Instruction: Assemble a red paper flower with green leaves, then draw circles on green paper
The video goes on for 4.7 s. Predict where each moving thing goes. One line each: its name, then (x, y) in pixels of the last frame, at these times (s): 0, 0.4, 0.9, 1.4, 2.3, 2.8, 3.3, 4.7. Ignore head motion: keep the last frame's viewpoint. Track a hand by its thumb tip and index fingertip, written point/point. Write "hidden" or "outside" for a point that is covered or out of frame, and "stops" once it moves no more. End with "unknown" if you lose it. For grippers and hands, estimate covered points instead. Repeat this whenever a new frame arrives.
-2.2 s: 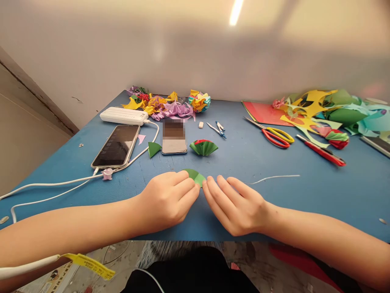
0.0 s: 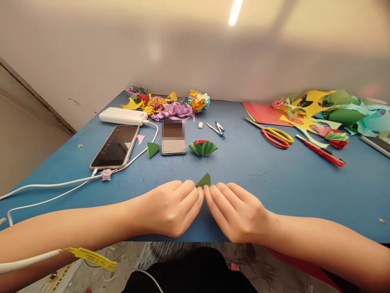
green folded paper leaf: (204, 181) (203, 180) (203, 184) (201, 185) (200, 170) (200, 171) (200, 172) (200, 186)
thin white wire: (256, 174) (259, 181) (263, 191) (268, 201) (207, 167) hidden hidden (266, 190)
left hand: (198, 204)/(199, 196) (199, 203)/(199, 194) (195, 188)/(185, 194) (201, 186)/(196, 196) (189, 177)/(191, 173) (194, 183)/(195, 178) (195, 182)/(198, 176) (194, 186)/(200, 185)
right hand: (208, 202)/(205, 192) (209, 201)/(205, 189) (208, 205)/(204, 191) (206, 210)/(199, 195) (219, 174)/(213, 166) (211, 186)/(209, 180) (212, 187)/(206, 180) (217, 197)/(206, 189)

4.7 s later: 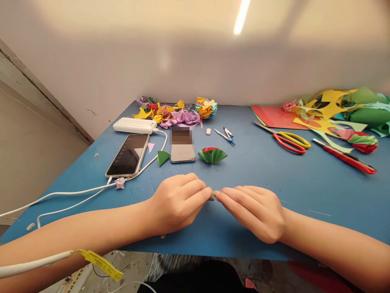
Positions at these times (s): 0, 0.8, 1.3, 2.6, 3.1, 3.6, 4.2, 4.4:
thin white wire: (285, 203) (294, 200) (293, 203) (287, 199) (283, 199) (288, 207) (277, 196) (270, 191)
left hand: (206, 196)/(212, 195) (207, 201)/(211, 199) (211, 212)/(213, 201) (211, 221)/(214, 206) (210, 221)/(213, 206) (214, 215)/(214, 204) (215, 218)/(215, 206) (213, 219)/(213, 207)
right hand: (231, 209)/(219, 199) (228, 215)/(218, 200) (225, 214)/(219, 203) (229, 207)/(225, 210) (231, 216)/(224, 208) (229, 209)/(221, 200) (228, 215)/(220, 204) (228, 216)/(219, 204)

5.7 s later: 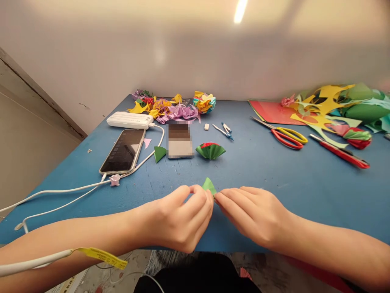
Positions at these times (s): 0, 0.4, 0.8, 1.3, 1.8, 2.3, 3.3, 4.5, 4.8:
thin white wire: hidden (267, 187) (297, 193) (277, 189) (277, 189) (271, 194) (269, 190) (279, 195) (286, 199)
left hand: (206, 215)/(211, 200) (210, 210)/(209, 201) (206, 205)/(206, 197) (204, 197)/(207, 191) (209, 210)/(213, 198) (210, 211)/(213, 200) (205, 199)/(206, 194) (210, 206)/(214, 198) (210, 207)/(212, 198)
right hand: (227, 207)/(219, 202) (228, 209)/(224, 209) (222, 204)/(221, 204) (226, 204)/(224, 201) (229, 206)/(223, 202) (224, 210)/(218, 199) (223, 200)/(222, 203) stops

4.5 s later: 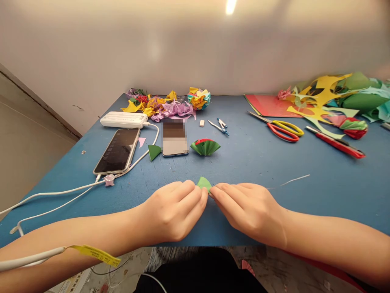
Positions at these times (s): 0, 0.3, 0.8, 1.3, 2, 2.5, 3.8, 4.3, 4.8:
green folded paper leaf: (204, 185) (204, 186) (204, 188) (204, 189) (204, 188) (209, 193) (209, 191) (207, 190) (206, 178)
thin white wire: (272, 188) (278, 192) (274, 191) (265, 182) (255, 184) hidden (283, 197) (285, 191) (237, 177)
left hand: (203, 202)/(207, 193) (203, 202)/(206, 194) (205, 203)/(204, 199) (202, 214)/(206, 201) (202, 212)/(205, 200) (203, 210)/(206, 201) (199, 201)/(199, 202) (199, 193)/(193, 197) (201, 177)/(198, 182)
right hand: (218, 197)/(216, 198) (217, 198)/(217, 199) (218, 195)/(217, 202) (218, 201)/(218, 205) (219, 202)/(216, 200) (220, 205)/(216, 201) (217, 208)/(210, 196) (216, 191)/(213, 183) (229, 191)/(237, 173)

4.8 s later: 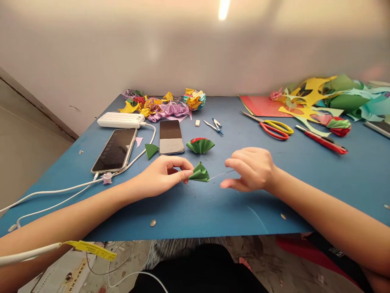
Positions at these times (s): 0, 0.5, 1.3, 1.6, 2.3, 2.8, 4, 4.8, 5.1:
green folded paper leaf: (199, 173) (190, 168) (196, 162) (195, 171) (195, 175) (198, 180) (201, 182) (205, 189) (204, 190)
thin white wire: (228, 172) (209, 160) hidden hidden hidden hidden hidden hidden hidden
left hand: (195, 173)/(192, 178) (183, 169)/(184, 170) (187, 168)/(190, 168) (189, 175)/(196, 176) (191, 179)/(200, 173) (194, 180)/(195, 181) (195, 190)/(201, 185) (196, 193)/(201, 195) (196, 196)/(201, 191)
right hand: (221, 185)/(229, 168) (216, 162)/(225, 164) (213, 159)/(205, 153) (207, 174)/(195, 163) (205, 177)/(202, 177) (205, 179)/(198, 179) (208, 179)/(203, 180) (209, 188)/(206, 194) (209, 185)/(204, 189)

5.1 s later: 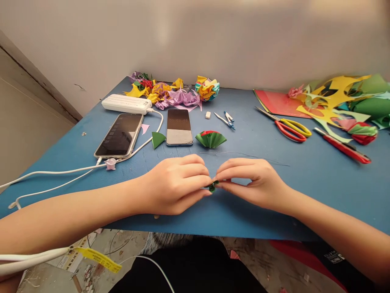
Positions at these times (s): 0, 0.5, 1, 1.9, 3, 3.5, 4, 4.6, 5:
green folded paper leaf: (213, 186) (203, 182) stops
green folded paper leaf: (158, 139) (158, 139) (161, 142) (211, 156) (214, 154) (212, 161) (215, 156) (212, 160) (211, 153)
thin white wire: hidden (223, 164) (212, 153) (238, 178) (278, 159) (214, 183) (237, 169) (269, 149) (223, 170)
left hand: (206, 193)/(211, 187) (153, 124)/(151, 130) (163, 145)/(155, 146) (191, 161)/(205, 161) (209, 153)/(208, 158) (207, 155)/(209, 156) (204, 155)/(214, 156) (205, 157)/(212, 160) (212, 163)/(210, 154)
right hand: (221, 183)/(215, 186) (219, 167)/(213, 163) (223, 155)/(220, 153) (220, 175)/(226, 163) (226, 166)/(221, 160) (217, 173)/(216, 167) (231, 176)/(224, 158) (227, 170)/(215, 165) (223, 159)/(218, 155)

